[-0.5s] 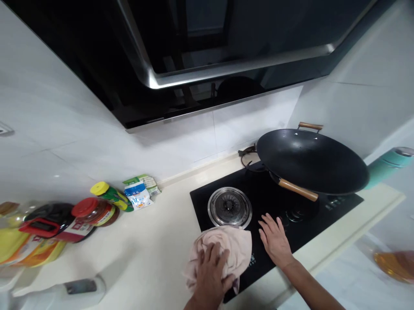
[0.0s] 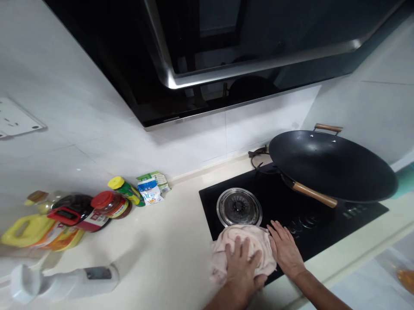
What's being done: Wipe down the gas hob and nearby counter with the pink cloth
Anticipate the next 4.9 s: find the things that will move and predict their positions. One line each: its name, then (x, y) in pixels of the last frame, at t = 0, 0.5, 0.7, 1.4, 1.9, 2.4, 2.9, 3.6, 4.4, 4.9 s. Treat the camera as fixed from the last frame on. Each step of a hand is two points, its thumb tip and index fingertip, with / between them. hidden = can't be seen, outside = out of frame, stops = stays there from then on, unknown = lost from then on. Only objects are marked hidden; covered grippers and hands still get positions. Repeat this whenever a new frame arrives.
pink cloth: (242, 253) (213, 263) (195, 264) (195, 215) (197, 211) (212, 259) (197, 209) (194, 219) (179, 250) (175, 221)
left hand: (266, 281)/(260, 253) (226, 272)/(222, 251) (205, 280)/(203, 254) (205, 214)/(202, 205) (207, 212)/(206, 203) (220, 268)/(220, 251) (208, 206)/(204, 197) (204, 218)/(200, 209) (190, 251)/(184, 235) (184, 213)/(176, 206)

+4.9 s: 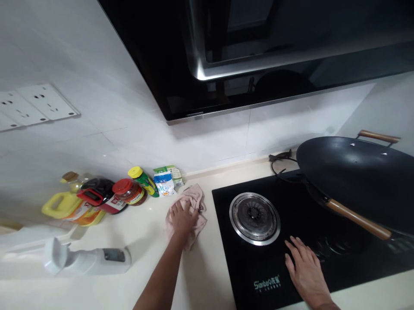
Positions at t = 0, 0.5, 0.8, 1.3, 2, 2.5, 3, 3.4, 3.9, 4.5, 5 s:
pink cloth: (186, 216) (172, 273) (172, 264) (207, 265) (168, 291) (214, 294) outside outside outside outside outside
left hand: (196, 210)/(189, 201) (183, 274)/(180, 256) (192, 261)/(184, 246) (221, 266)/(215, 250) (182, 281)/(177, 264) (227, 296)/(221, 279) outside/(140, 308) outside/(186, 309) outside/(256, 304) outside/(155, 302) outside

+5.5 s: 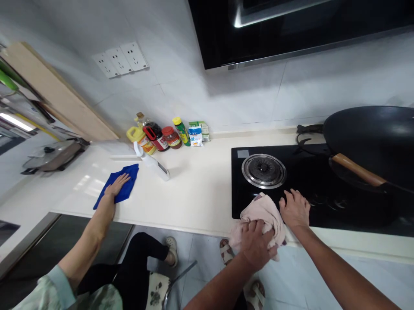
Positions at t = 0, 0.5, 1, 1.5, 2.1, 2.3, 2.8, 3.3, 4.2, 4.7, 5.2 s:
pink cloth: (259, 225) (186, 210) (230, 212) (216, 194) (215, 191) (215, 191) (208, 201) (207, 174) (219, 162) (218, 153) (221, 151)
left hand: (277, 247)/(272, 232) (191, 208)/(189, 203) (239, 216)/(240, 209) (223, 192)/(224, 186) (188, 195)/(187, 188) (177, 202)/(175, 196) (179, 202)/(175, 196) (176, 202)/(175, 197) stops
right hand: (283, 198)/(285, 192) (282, 198)/(284, 192) (281, 199)/(284, 192) (281, 199)/(284, 192) (280, 201)/(279, 196) (247, 201)/(242, 197) (196, 212)/(195, 199) (197, 178)/(198, 169) (211, 163)/(212, 156) (207, 154)/(213, 147) (214, 147)/(214, 143)

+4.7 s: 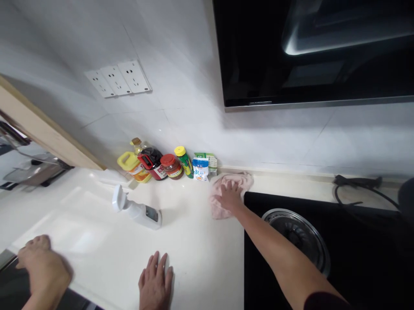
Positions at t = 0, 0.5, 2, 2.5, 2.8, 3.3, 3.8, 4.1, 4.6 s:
pink cloth: (229, 194) (232, 190) (270, 206) (257, 211) (268, 200) (263, 204) (250, 253) (256, 266) (263, 210)
left hand: (167, 270)/(166, 256) (166, 271)/(166, 256) (168, 266)/(168, 253) (223, 251)/(225, 237) stops
right hand: (215, 196)/(223, 185) (224, 187)/(225, 179) (258, 204)/(263, 196) (246, 212)/(251, 201) (260, 197)/(264, 188) (251, 202)/(256, 193) (245, 263)/(248, 244) (250, 270)/(253, 253) (256, 208)/(258, 199)

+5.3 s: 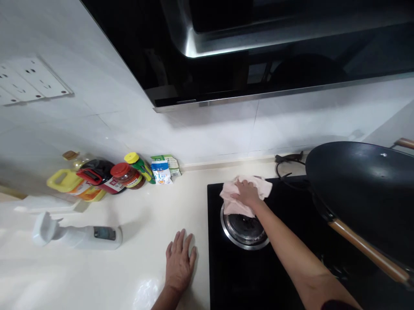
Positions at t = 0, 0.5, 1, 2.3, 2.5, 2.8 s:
pink cloth: (244, 195) (225, 201) (257, 200) (218, 233) (214, 219) (219, 239)
right hand: (232, 193)/(236, 183) (218, 208)/(218, 193) (251, 197)/(255, 194) (206, 232)/(209, 219) (202, 218)/(206, 205) (210, 244)/(211, 227)

